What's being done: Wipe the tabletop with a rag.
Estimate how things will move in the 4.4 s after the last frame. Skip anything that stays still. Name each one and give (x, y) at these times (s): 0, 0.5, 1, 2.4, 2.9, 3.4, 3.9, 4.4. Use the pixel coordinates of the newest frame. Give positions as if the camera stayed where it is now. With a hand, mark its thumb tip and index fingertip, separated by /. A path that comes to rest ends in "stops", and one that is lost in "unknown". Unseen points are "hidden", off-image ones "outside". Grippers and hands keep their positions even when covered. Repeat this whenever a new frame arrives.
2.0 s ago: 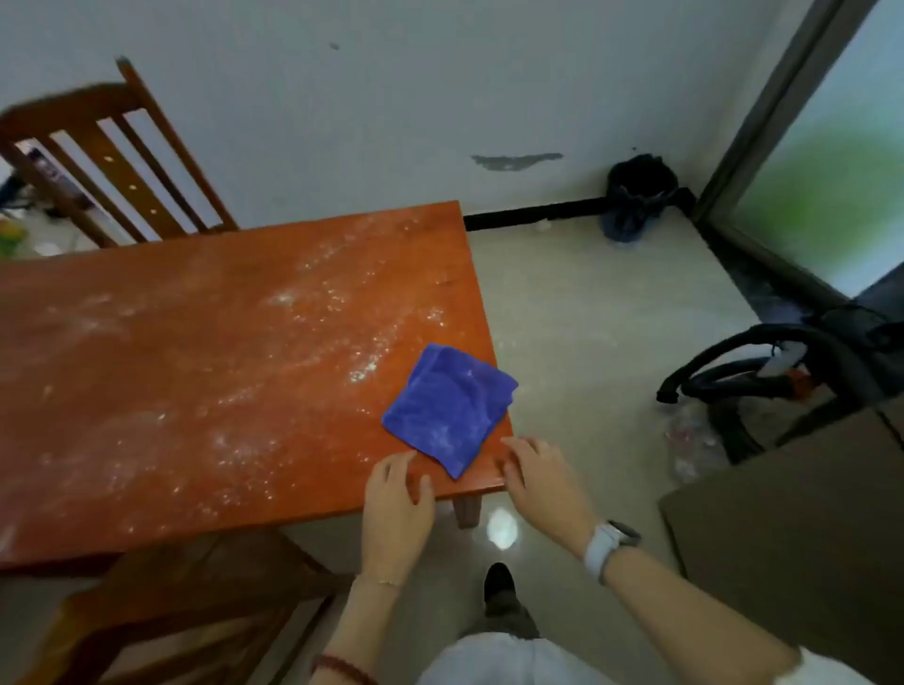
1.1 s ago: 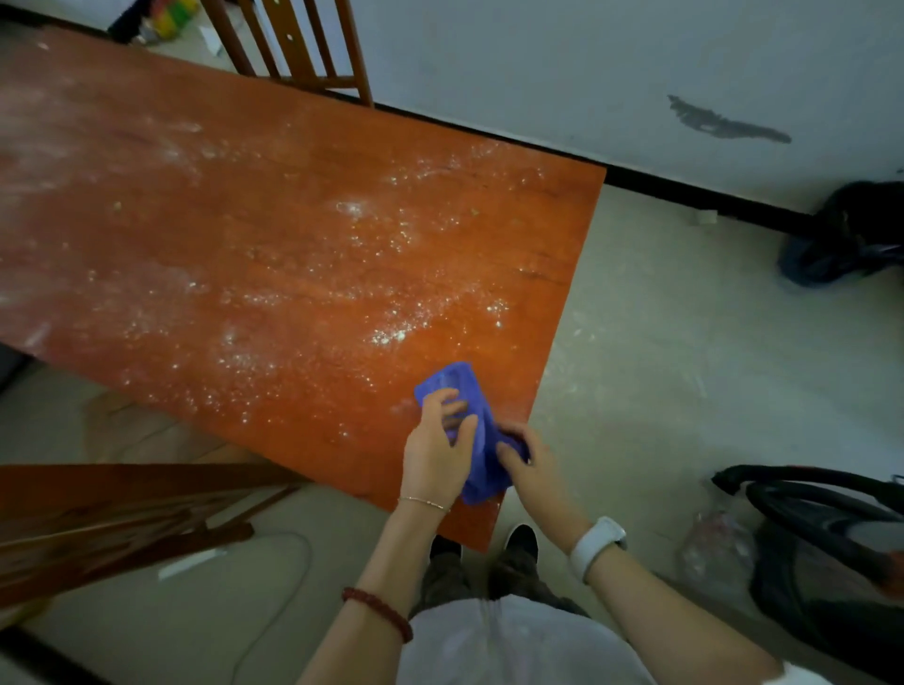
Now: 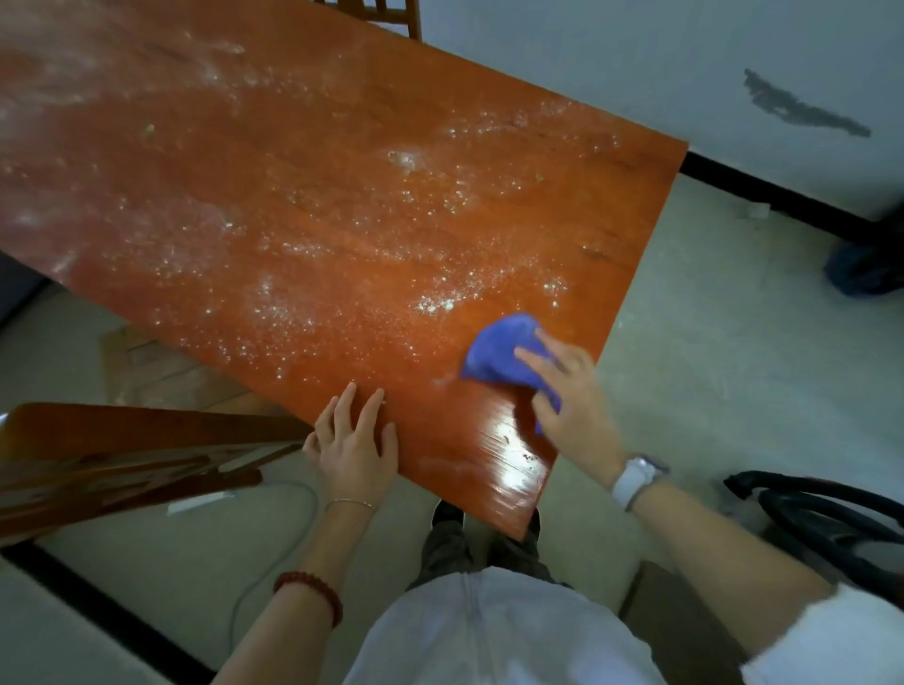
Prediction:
purple-blue cleaning rag: (513, 356) (423, 429) (648, 181) (559, 106) (469, 300) (527, 325) (655, 151) (602, 253)
left hand: (389, 422)/(378, 394) (329, 398)/(329, 375) (494, 253)/(472, 224) (423, 283)/(398, 268) (375, 393)/(337, 385) (395, 405)/(366, 382) (521, 336)/(491, 314) (501, 347)/(486, 322)
right hand: (544, 387)/(516, 344) (467, 453)/(419, 434) (661, 205)/(655, 176) (573, 139)/(555, 99) (495, 331)/(463, 313) (558, 325)/(520, 309) (664, 164)/(660, 133) (628, 259)/(586, 246)

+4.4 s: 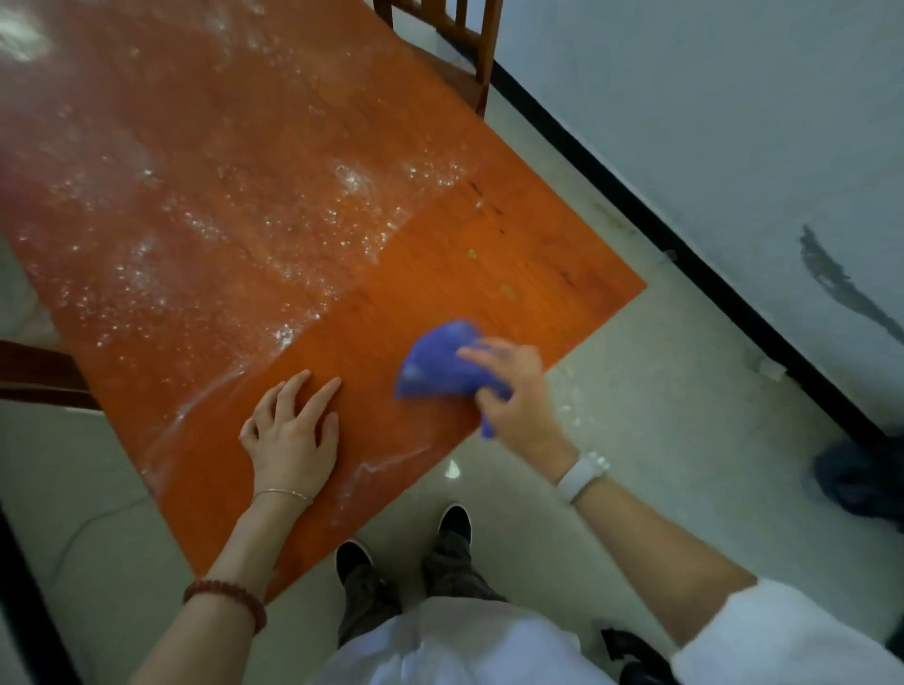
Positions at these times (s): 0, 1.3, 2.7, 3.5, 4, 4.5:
purple-blue cleaning rag: (451, 367) (273, 480) (110, 400) (420, 334) (457, 164) (381, 154)
left hand: (334, 412)/(335, 380) (56, 529)/(64, 486) (117, 281)/(128, 249) (193, 211)/(204, 178) (282, 157)/(293, 133) (287, 165)/(295, 143)
right hand: (486, 384)/(459, 349) (287, 517)/(298, 459) (109, 445)/(101, 413) (388, 337)/(432, 328) (458, 188)/(477, 158) (400, 174)/(400, 145)

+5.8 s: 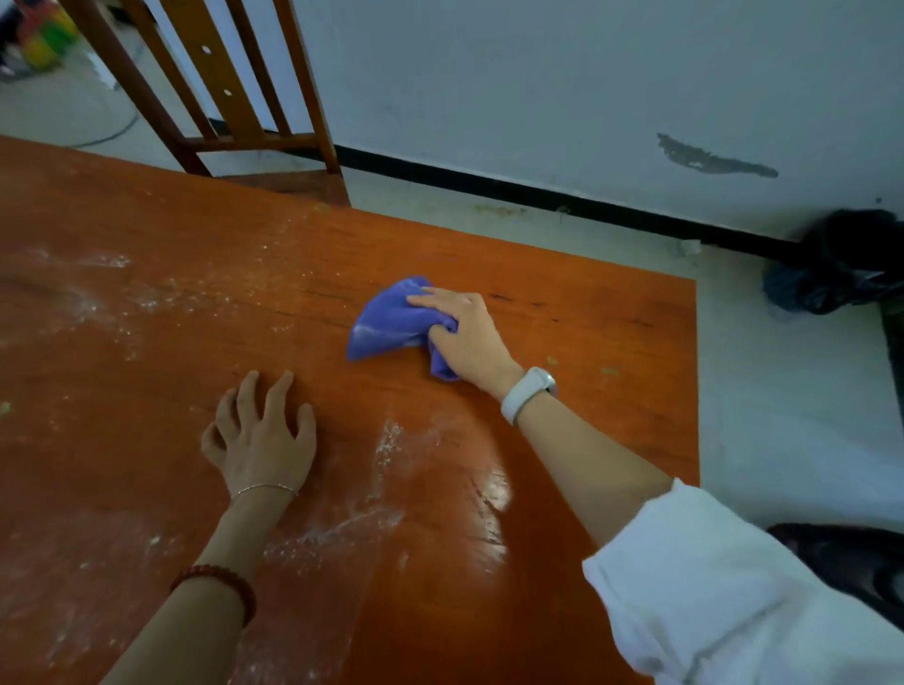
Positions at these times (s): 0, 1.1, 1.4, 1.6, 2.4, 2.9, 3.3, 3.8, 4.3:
purple-blue cleaning rag: (404, 322) (322, 523) outside (392, 615) outside outside outside (127, 578) outside
left hand: (305, 403)/(287, 373) (196, 621)/(193, 552) outside/(185, 618) outside/(184, 622) outside/(182, 627) (19, 665)/(21, 604) outside outside outside
right hand: (437, 330)/(411, 301) (356, 578)/(329, 531) outside (387, 677)/(389, 612) outside/(391, 682) outside/(128, 644) outside (117, 630)/(120, 567) outside/(222, 647)

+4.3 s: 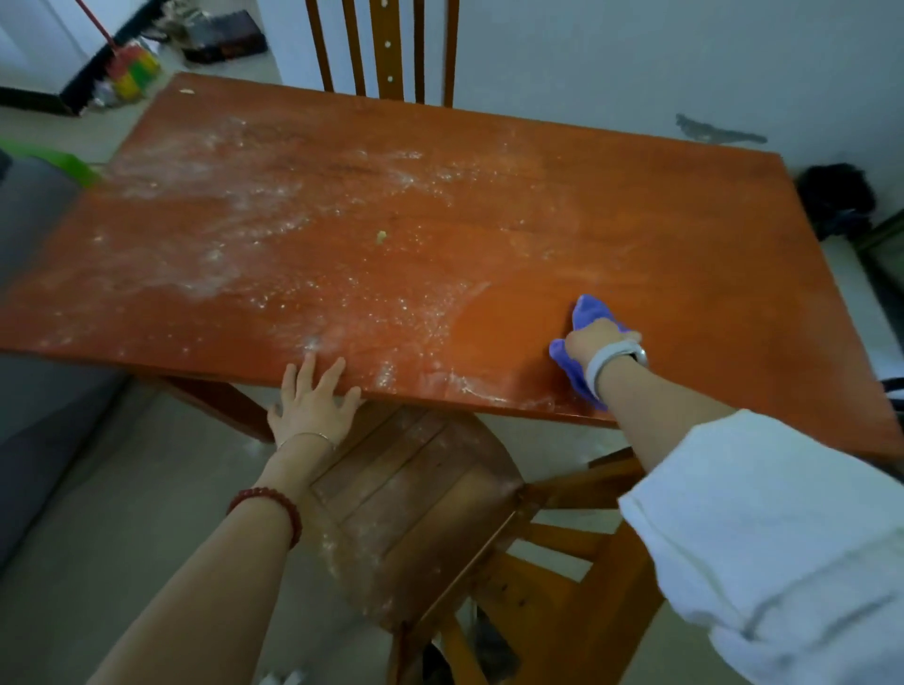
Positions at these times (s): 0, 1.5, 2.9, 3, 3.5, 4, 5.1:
purple-blue cleaning rag: (586, 346) (345, 335) (137, 300) (254, 318) (31, 283) outside (321, 245)
left hand: (357, 385)/(340, 355) (213, 379)/(227, 349) (43, 292)/(62, 264) (42, 292)/(63, 266) (15, 263)/(41, 239) (6, 234)/(20, 215) (175, 219)/(185, 188)
right hand: (575, 340)/(596, 325) (327, 366)/(338, 332) (139, 322)/(155, 295) (236, 337)/(265, 316) (47, 303)/(52, 273) outside (317, 263)/(343, 240)

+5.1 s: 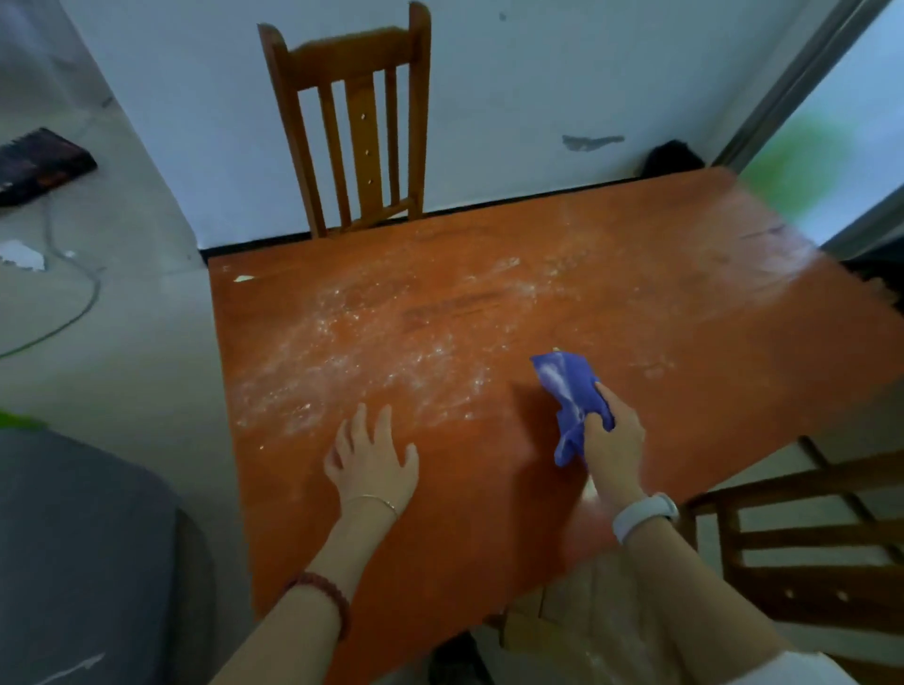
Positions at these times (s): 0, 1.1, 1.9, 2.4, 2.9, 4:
purple-blue cleaning rag: (572, 394) (711, 293) (603, 257) (720, 271) (644, 234) (549, 182)
left hand: (408, 438)/(382, 398) (545, 307)/(534, 287) (537, 307)/(530, 290) (536, 308)/(530, 292) (534, 301)/(535, 285) (507, 258)/(474, 222)
right hand: (592, 415)/(592, 382) (710, 308)/(716, 293) (616, 275)/(605, 260) (703, 283)/(715, 270) (645, 241)/(653, 229) (569, 193)/(560, 172)

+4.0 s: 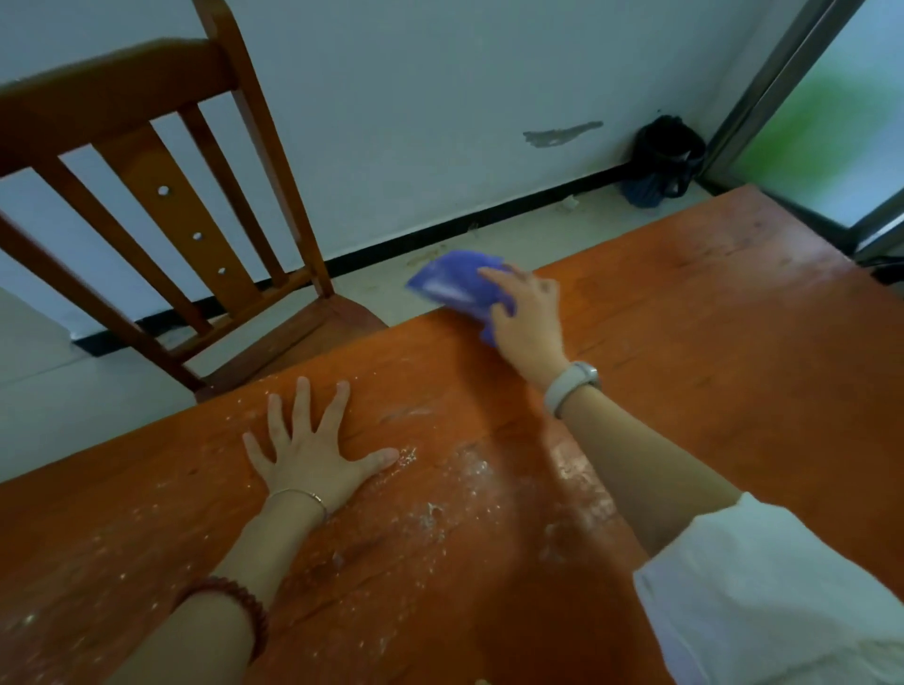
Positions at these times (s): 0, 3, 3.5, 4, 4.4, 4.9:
purple-blue cleaning rag: (466, 285) outside outside outside hidden hidden
left hand: (398, 445)/(340, 375) outside outside outside unknown
right hand: (502, 303)/(483, 265) outside outside outside unknown

